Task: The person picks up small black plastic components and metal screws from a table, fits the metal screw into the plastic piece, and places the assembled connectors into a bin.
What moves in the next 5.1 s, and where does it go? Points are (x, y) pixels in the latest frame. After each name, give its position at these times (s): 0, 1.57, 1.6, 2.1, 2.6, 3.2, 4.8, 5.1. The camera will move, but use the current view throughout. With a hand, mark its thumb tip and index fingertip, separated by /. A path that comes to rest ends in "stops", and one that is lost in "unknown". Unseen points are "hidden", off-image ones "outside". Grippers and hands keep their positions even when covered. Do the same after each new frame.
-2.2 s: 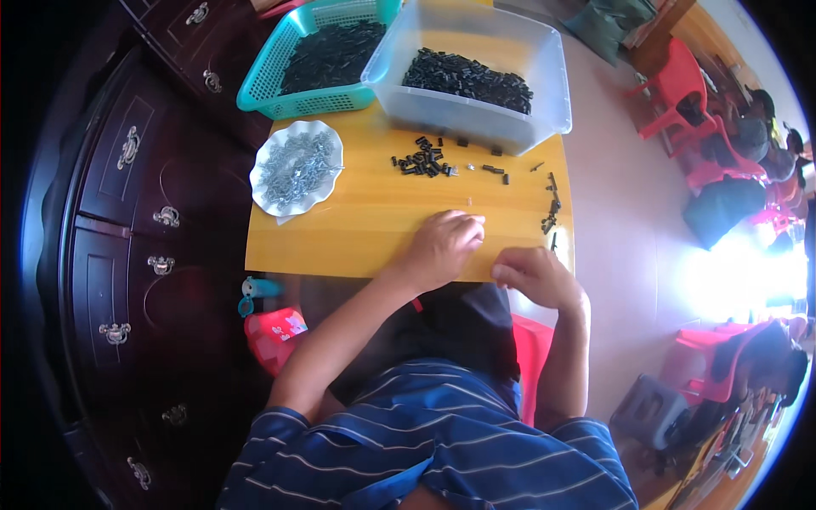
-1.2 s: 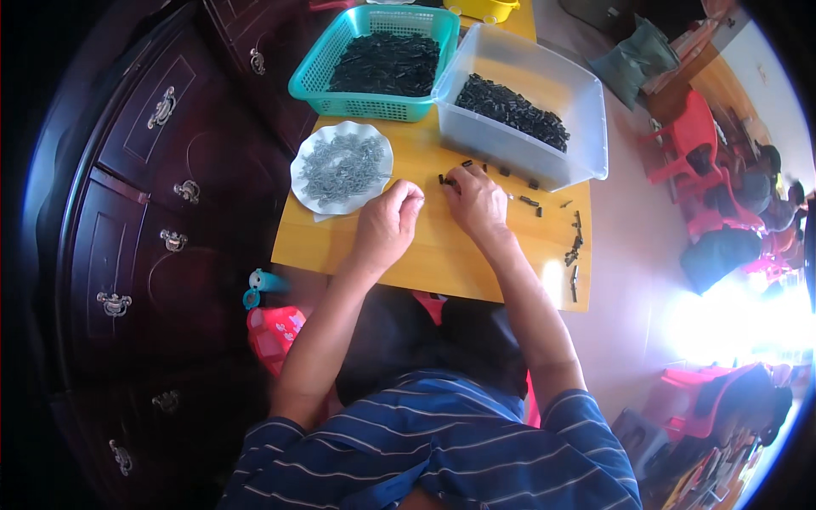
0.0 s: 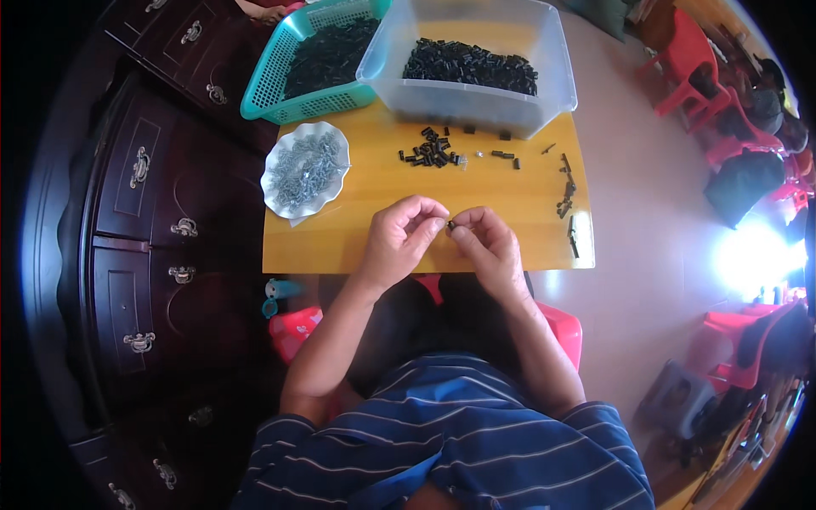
small black plastic sleeve: hidden (438, 187) (438, 187) (448, 217) (449, 228) (451, 227) hidden hidden
left hand: (438, 217)/(442, 212) (433, 184)/(437, 175) (432, 185)/(436, 176) (438, 216)/(441, 208) (446, 224)/(452, 209) (446, 226)/(460, 198) (448, 246)/(451, 226) (447, 245)/(454, 225)
right hand: (456, 226)/(455, 220) (466, 225)/(459, 223) (466, 223)/(459, 222) (469, 220)/(463, 216) (465, 223)/(460, 226) (453, 232)/(445, 231) stops

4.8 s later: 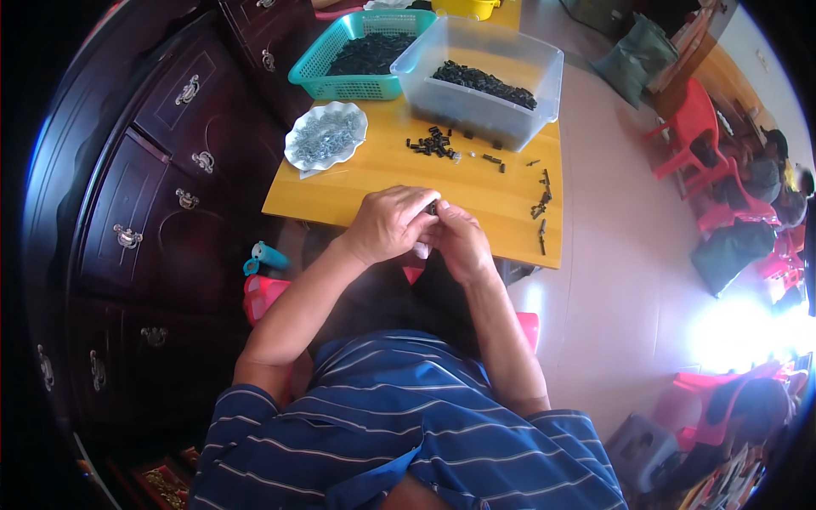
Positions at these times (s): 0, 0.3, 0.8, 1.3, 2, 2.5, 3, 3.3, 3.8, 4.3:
left hand: (428, 211)/(434, 192) (427, 209)/(436, 190) (366, 196)/(374, 195) (423, 169)/(426, 153) (459, 158)/(453, 158) (441, 185)/(437, 185) (425, 208)/(423, 205) (414, 215)/(414, 211) (397, 225)/(394, 227) (394, 230)/(392, 234)
right hand: (441, 199)/(424, 207) (443, 197)/(424, 201) (457, 196)/(436, 199) (454, 196)/(434, 200) (469, 194)/(452, 196) (464, 194)/(452, 198) (440, 203)/(432, 212) (426, 213)/(420, 221) (408, 225)/(406, 231) (455, 183)/(455, 182)

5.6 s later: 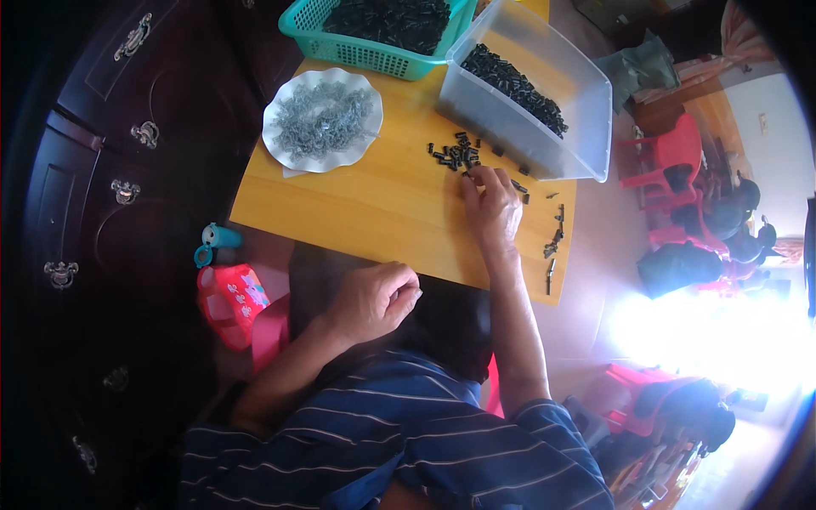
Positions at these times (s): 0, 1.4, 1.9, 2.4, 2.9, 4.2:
small black plastic connector piece: (465, 175) (463, 236) (473, 240) (481, 226) hidden (476, 230)
small black plastic sleeve: hidden hidden hidden hidden (445, 176) (475, 226)
left hand: (416, 289)/(410, 285) (456, 231)/(452, 229) (464, 219)/(462, 204) (444, 184)/(453, 160) (443, 182)/(449, 164) (470, 221)/(474, 213)
right hand: (468, 177)/(474, 175) (474, 235)/(468, 232) (485, 238)/(479, 236) (493, 227)/(487, 225) unknown

